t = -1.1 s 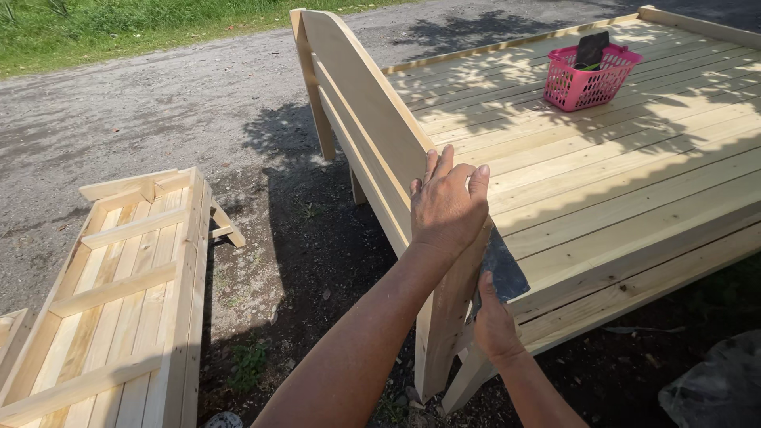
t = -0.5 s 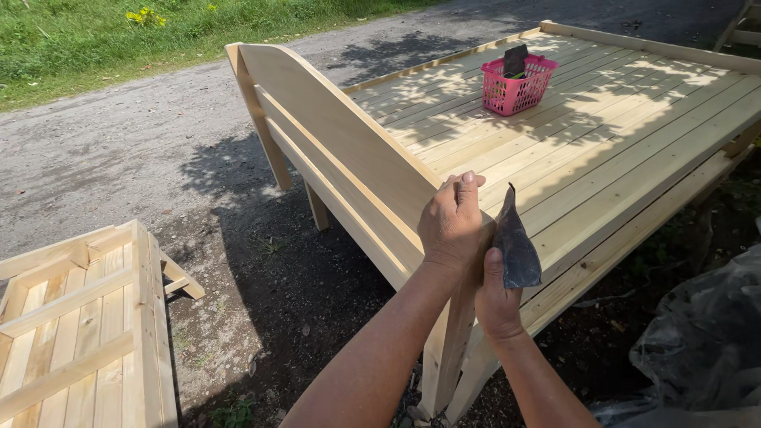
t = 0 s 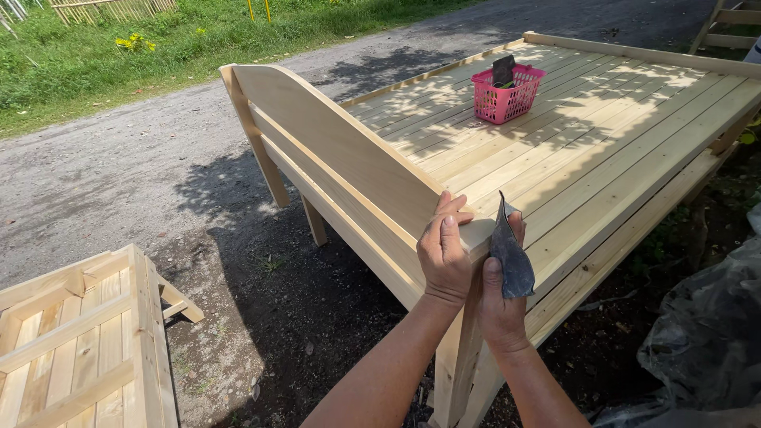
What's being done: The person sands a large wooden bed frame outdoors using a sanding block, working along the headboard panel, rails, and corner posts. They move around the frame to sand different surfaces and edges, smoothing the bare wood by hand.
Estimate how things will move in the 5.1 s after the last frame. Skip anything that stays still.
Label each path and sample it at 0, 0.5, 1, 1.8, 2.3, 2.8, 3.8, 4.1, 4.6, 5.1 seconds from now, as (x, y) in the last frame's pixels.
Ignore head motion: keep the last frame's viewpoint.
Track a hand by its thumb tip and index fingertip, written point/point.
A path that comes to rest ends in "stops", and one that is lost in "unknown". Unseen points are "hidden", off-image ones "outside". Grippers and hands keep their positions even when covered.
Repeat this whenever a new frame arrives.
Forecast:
dark gray sandpaper sheet: (510, 252) (474, 208) (468, 203) (402, 170) (392, 181) (390, 190) (393, 206) (376, 183) (393, 204) (402, 212)
left hand: (445, 215)/(466, 208) (430, 222)/(424, 193) (390, 211)/(402, 204) (380, 204)/(368, 205) (390, 166)/(328, 148) (377, 190)/(321, 178) (346, 182)/(293, 185) (352, 176)/(295, 178) (340, 184)/(280, 190) (323, 201)/(262, 211)
right hand: (494, 257)/(512, 221) (477, 224)/(479, 199) (480, 215)/(460, 219) (413, 180)/(398, 189) (404, 196)/(376, 179) (408, 207)/(373, 197) (414, 222)/(378, 210) (391, 208)/(358, 199) (417, 227)/(382, 228) (435, 233)/(393, 235)

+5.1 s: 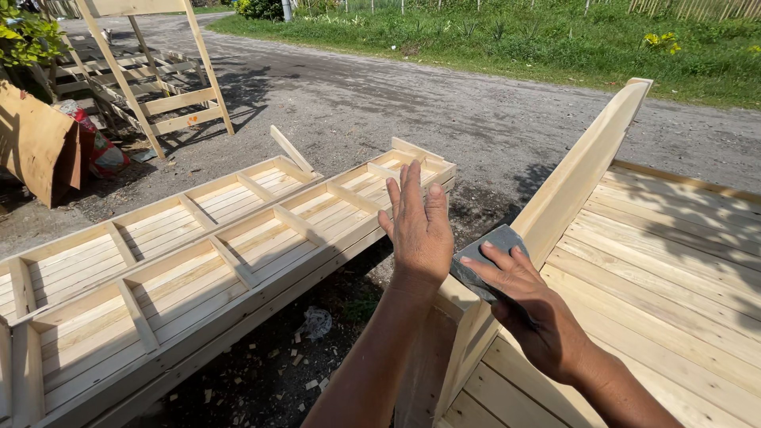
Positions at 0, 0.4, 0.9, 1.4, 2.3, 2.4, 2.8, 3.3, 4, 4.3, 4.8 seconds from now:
dark gray sandpaper sheet: (487, 262) (502, 267) (484, 268) (490, 251) (496, 236) (531, 204) (513, 230) (520, 215) (532, 185) (474, 246) (478, 249)
left hand: (438, 189)/(413, 166) (430, 185)/(407, 167) (428, 191)/(406, 170) (429, 192)/(402, 166) (443, 211)/(427, 188) (451, 228)/(443, 213) (463, 236)/(457, 236) (450, 241)/(445, 226) (405, 188)/(394, 182) (401, 182)/(381, 175) (418, 187)/(378, 156)
right hand: (485, 304)/(464, 267) (501, 289)/(496, 246) (486, 298)/(478, 259) (493, 287)/(474, 256) (490, 264)/(488, 229) (518, 219)/(523, 188) (500, 250)/(500, 217) (516, 239)/(513, 205) (521, 199)/(512, 174) (480, 286)/(458, 257) (485, 284)/(459, 258)

